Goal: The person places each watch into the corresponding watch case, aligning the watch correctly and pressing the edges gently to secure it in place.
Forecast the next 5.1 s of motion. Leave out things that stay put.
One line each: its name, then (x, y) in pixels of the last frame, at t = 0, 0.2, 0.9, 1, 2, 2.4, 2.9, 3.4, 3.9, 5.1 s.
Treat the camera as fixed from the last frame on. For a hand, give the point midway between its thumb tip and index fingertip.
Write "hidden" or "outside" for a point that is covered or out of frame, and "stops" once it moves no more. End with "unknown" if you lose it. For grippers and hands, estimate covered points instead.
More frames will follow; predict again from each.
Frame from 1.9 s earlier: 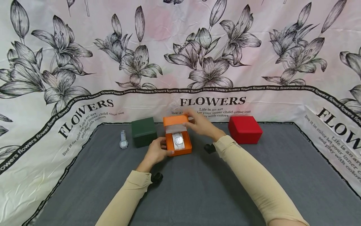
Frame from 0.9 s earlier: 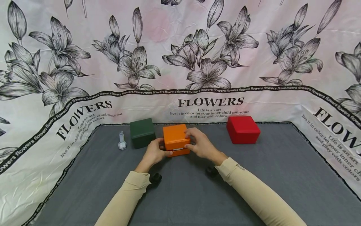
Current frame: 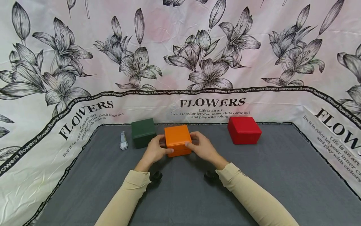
orange watch case: (178, 141) (179, 140) (185, 134) (186, 132) (188, 130) stops
dark green watch case: (144, 133) (144, 133) (144, 133) (144, 133) (144, 133) (144, 133) (144, 133) (144, 132) (145, 133) (153, 137)
left hand: (173, 142) (174, 141) (181, 133) (182, 132) (176, 136) (164, 139) (146, 138) (141, 137) (142, 138) (149, 144)
right hand: (189, 138) (190, 139) (196, 132) (197, 131) (200, 127) (187, 128) (167, 133) (157, 135) (157, 135) (164, 138)

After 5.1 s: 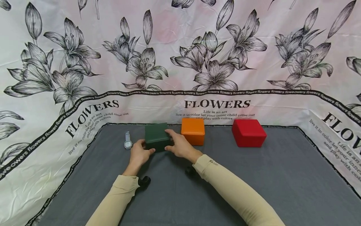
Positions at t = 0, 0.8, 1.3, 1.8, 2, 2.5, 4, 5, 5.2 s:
right hand: (168, 138) (168, 134) (167, 138) (167, 140) (166, 140) (166, 140) (165, 115) (169, 123) (167, 128)

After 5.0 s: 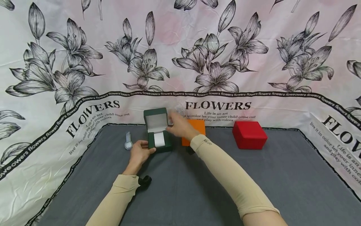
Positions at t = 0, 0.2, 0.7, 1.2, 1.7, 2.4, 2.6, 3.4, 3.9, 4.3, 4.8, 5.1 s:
blue-gray wristwatch: (128, 145) (128, 145) (128, 145) (130, 144) (133, 144) (135, 145) (136, 145) (151, 135) (159, 135) (163, 134) (165, 135) (167, 135)
white watch cushion: (159, 139) (159, 139) (159, 139) (159, 140) (159, 139) (159, 138) (159, 139) (159, 139) (162, 141) (164, 140) stops
left hand: (154, 145) (154, 144) (146, 142) (135, 143) (135, 146) (136, 146) (136, 144) (147, 137) (154, 137) (156, 136) (158, 138) (159, 139)
right hand: (169, 124) (167, 129) (163, 137) (161, 139) (161, 139) (161, 139) (161, 138) (161, 138) (165, 139) (167, 138) (169, 139) (170, 140)

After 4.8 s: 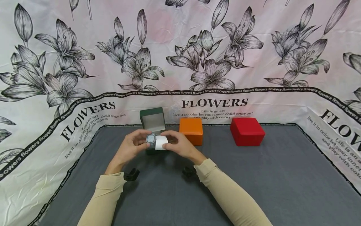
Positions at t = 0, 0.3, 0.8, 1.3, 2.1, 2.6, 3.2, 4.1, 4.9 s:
blue-gray wristwatch: (151, 139) (152, 140) (152, 141) (152, 140) (153, 140) (154, 140) (157, 142) (157, 145) (161, 145)
left hand: (154, 138) (155, 139) (160, 141) (160, 140) (160, 140) (161, 140) (162, 139) (161, 143) (165, 144)

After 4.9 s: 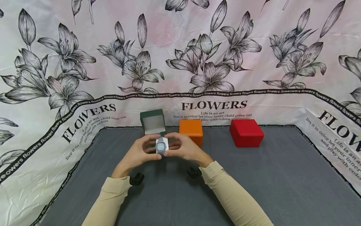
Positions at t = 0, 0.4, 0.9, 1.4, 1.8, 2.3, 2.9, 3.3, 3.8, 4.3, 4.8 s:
blue-gray wristwatch: (161, 147) (161, 146) (160, 146) (159, 145) (160, 145) (159, 143) (156, 138) stops
white watch cushion: (163, 145) (162, 146) (161, 146) (161, 149) (161, 149) (161, 146) (157, 141) stops
left hand: (164, 145) (165, 146) (166, 146) (165, 145) (165, 144) (163, 146) (159, 140) stops
right hand: (167, 145) (167, 145) (166, 145) (166, 146) (165, 146) (165, 144) (161, 140) (160, 138) (159, 139) (160, 139) (159, 133)

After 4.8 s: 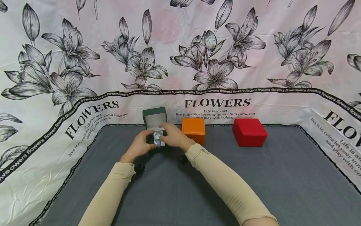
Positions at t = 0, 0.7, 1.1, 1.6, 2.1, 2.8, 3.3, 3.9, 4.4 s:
dark green watch case: (156, 130) (157, 132) (157, 133) (158, 133) (159, 135) stops
right hand: (162, 131) (162, 112) (163, 110) (164, 113) (165, 124) (165, 135) (166, 139) (171, 137) (194, 137)

